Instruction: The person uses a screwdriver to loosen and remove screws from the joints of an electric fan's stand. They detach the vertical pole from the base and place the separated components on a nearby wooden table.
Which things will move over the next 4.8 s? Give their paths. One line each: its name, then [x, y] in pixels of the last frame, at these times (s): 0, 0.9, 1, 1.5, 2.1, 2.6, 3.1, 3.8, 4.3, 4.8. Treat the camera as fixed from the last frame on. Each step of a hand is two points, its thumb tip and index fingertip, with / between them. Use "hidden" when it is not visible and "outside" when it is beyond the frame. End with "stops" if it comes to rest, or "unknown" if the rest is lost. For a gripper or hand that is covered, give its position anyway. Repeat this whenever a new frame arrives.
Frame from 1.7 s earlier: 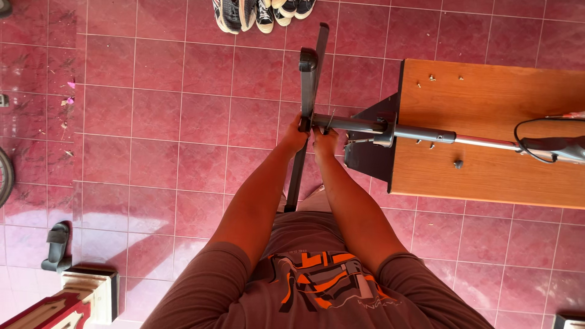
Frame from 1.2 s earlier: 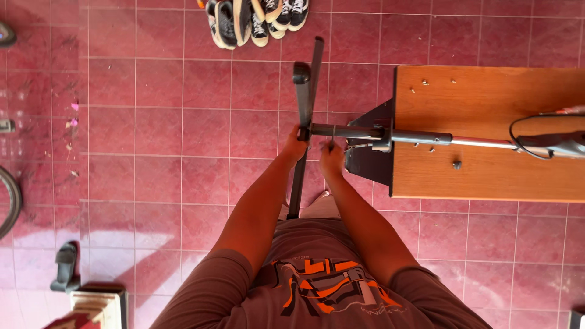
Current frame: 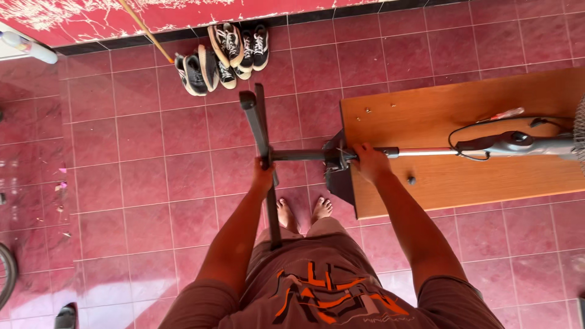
dark gray fan base leg: [266, 154] [264, 168] [264, 169] [266, 169] [269, 163] [270, 166] [270, 168] stops
dark gray notched fan base leg: [269, 164] [265, 180] [264, 182] [265, 184] [267, 176] [270, 180] [269, 183] stops
left hand: [277, 157]/[269, 151] [272, 174]/[262, 174] [272, 174]/[262, 175] [270, 175]/[267, 179] [270, 172]/[272, 178] [269, 173]/[272, 176] [268, 175]/[272, 178] stops
right hand: [352, 159]/[356, 144] [353, 173]/[355, 158] [353, 174]/[354, 160] [354, 167]/[361, 154] [295, 190]/[294, 187] [292, 196]/[290, 191] [291, 198]/[289, 193] [290, 198]/[289, 194] [291, 199]/[290, 197] [294, 195]/[293, 192]

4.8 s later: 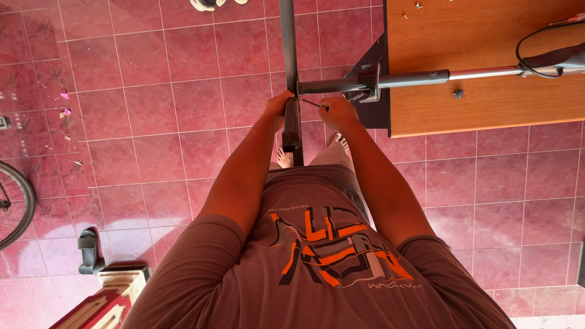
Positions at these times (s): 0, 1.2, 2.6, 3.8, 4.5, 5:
right hand: [322, 108]/[320, 107] [322, 103]/[322, 102] [329, 109]/[331, 106] [334, 105]/[332, 100] [332, 108]/[328, 98] [333, 105]/[333, 99]

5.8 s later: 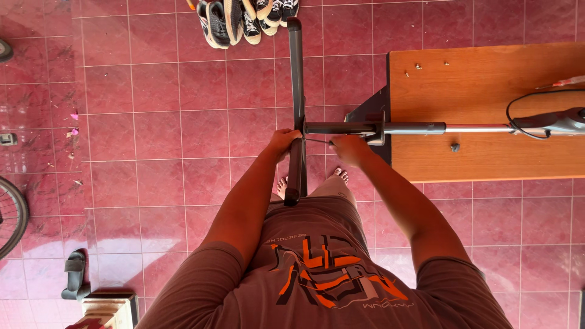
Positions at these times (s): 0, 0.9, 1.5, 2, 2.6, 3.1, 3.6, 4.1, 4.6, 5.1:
black-handled screwdriver: [329, 143] [327, 142] [327, 143] [329, 144] [328, 143] [329, 145] [322, 136] [322, 132] [323, 134] [343, 146]
right hand: [333, 149]/[337, 148] [338, 150]/[335, 145] [335, 147]/[332, 142] [337, 149]/[335, 146] [333, 148]/[331, 141] [333, 148]/[334, 142] [313, 133]/[314, 137] [314, 133]/[311, 138] [314, 136]/[314, 136] [334, 148]/[331, 149]

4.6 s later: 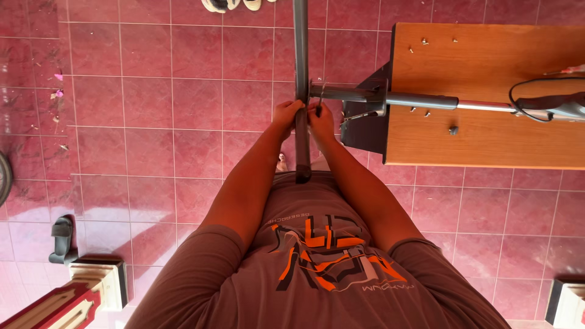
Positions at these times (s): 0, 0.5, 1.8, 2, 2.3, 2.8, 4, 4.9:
black-handled screwdriver: [319, 108] [339, 122] [317, 227] [328, 247] [342, 257] [364, 241] [475, 129] [468, 156]
dark gray fan base leg: [302, 93] [297, 96] [282, 190] [296, 206] [320, 212] [339, 194] [463, 72] [465, 97]
dark gray notched fan base leg: [302, 111] [295, 113] [286, 208] [297, 225] [315, 234] [344, 211] [464, 86] [462, 111]
left hand: [300, 104]/[302, 108] [296, 106]/[297, 108] [275, 219]/[290, 209] [286, 239]/[299, 226] [301, 249]/[312, 225] [328, 220]/[339, 220] [464, 105]/[465, 93] [454, 119]/[453, 108]
right hand: [310, 110]/[309, 110] [329, 124]/[326, 124] [306, 227]/[311, 213] [317, 247]/[322, 232] [329, 254]/[338, 241] [356, 235]/[367, 227] [467, 128]/[484, 119] [464, 152]/[484, 144]

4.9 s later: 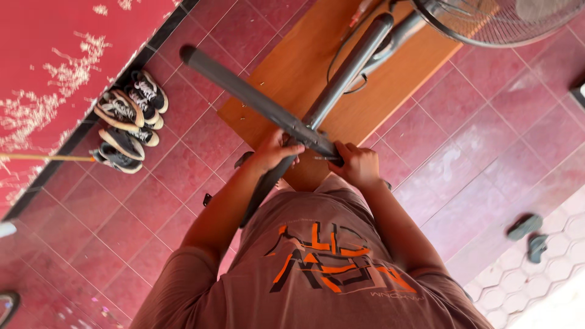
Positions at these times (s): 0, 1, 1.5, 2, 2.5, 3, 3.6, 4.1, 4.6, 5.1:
black-handled screwdriver: [335, 161] [439, 171] [461, 167] [506, 161] [468, 149] [428, 136] [425, 85] [420, 79] [423, 83] [410, 73]
dark gray fan base leg: [294, 126] [391, 144] [403, 139] [438, 133] [415, 135] [375, 122] [375, 105] [372, 100] [377, 104] [363, 97]
dark gray notched fan base leg: [303, 133] [391, 145] [406, 143] [425, 146] [349, 190] [366, 147] [368, 127] [365, 120] [367, 127] [358, 118]
left hand: [302, 148]/[299, 133] [400, 160]/[395, 147] [426, 156]/[416, 139] [446, 162]/[432, 153] [374, 190]/[362, 192] [384, 149]/[377, 148] [383, 124]/[382, 127] [379, 114]/[379, 120] [379, 119]/[375, 122] [367, 111]/[378, 112]
right hand: [331, 160]/[337, 144] [435, 175]/[443, 159] [457, 169]/[460, 152] [499, 162]/[505, 148] [465, 171]/[466, 151] [426, 144]/[427, 127] [424, 93]/[412, 77] [418, 81]/[406, 68] [422, 86]/[409, 73] [409, 74]/[397, 61]

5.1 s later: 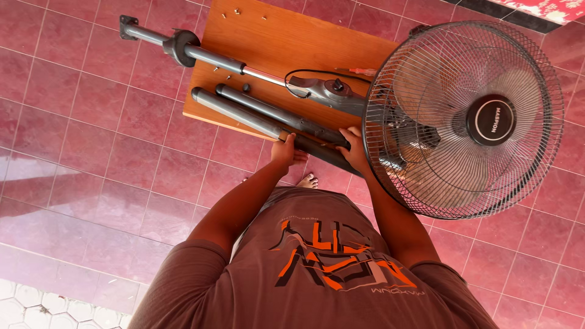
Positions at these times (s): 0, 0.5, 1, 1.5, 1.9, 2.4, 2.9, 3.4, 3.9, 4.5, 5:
black-handled screwdriver: [338, 147] [336, 162] [336, 156] [282, 150] [233, 97] [151, 25] outside outside outside outside outside
dark gray fan base leg: [303, 124] [285, 123] stops
dark gray notched fan base leg: [288, 136] [296, 136] [302, 127] [276, 131] stops
left hand: [293, 134]/[299, 146] [299, 135]/[307, 148] [306, 131]/[314, 141] [255, 143]/[263, 145] [220, 93]/[228, 97] [154, 16]/[165, 20] outside outside outside outside outside
right hand: [337, 147]/[341, 130] [332, 158]/[338, 145] [331, 150]/[337, 139] [275, 144]/[279, 132] [226, 96]/[228, 85] [141, 26]/[143, 23] outside outside outside outside outside

